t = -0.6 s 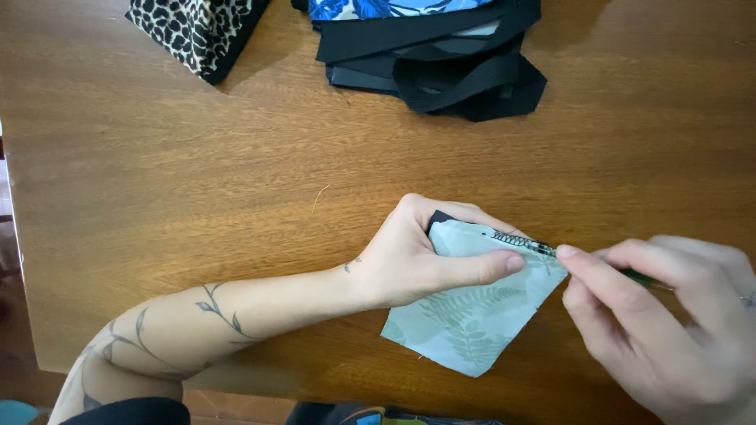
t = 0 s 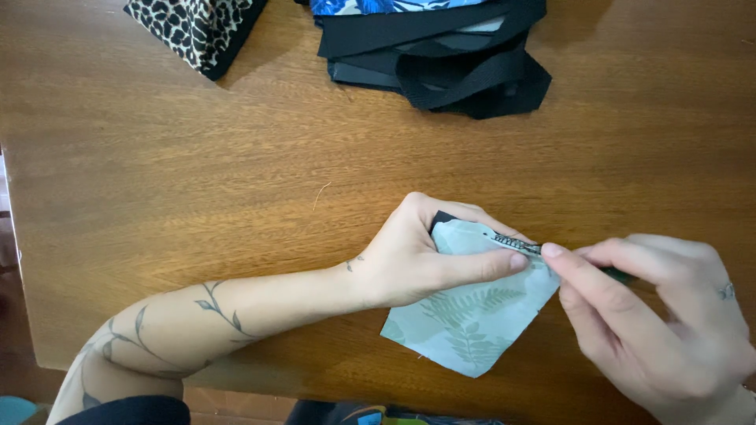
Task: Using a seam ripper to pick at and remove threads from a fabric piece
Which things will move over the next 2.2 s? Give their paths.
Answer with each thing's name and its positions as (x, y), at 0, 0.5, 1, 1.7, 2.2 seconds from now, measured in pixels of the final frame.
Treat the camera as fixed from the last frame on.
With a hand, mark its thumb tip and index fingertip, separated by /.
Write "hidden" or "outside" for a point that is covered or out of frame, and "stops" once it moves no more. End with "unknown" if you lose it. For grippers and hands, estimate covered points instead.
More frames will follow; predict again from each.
light green fern-print fabric piece: (470, 309) (467, 318) (468, 323) (471, 326) (454, 339)
green-handled seam ripper: (612, 273) (591, 262) (583, 262) (593, 275) (558, 272)
left hand: (519, 267)/(531, 248) (522, 276)/(530, 263) (526, 287)/(533, 272) (521, 282)/(534, 265) (510, 296)/(508, 286)
right hand: (567, 258)/(555, 245) (554, 252)/(540, 254) (574, 268)/(584, 234) (548, 278)/(546, 251) (540, 290)/(532, 287)

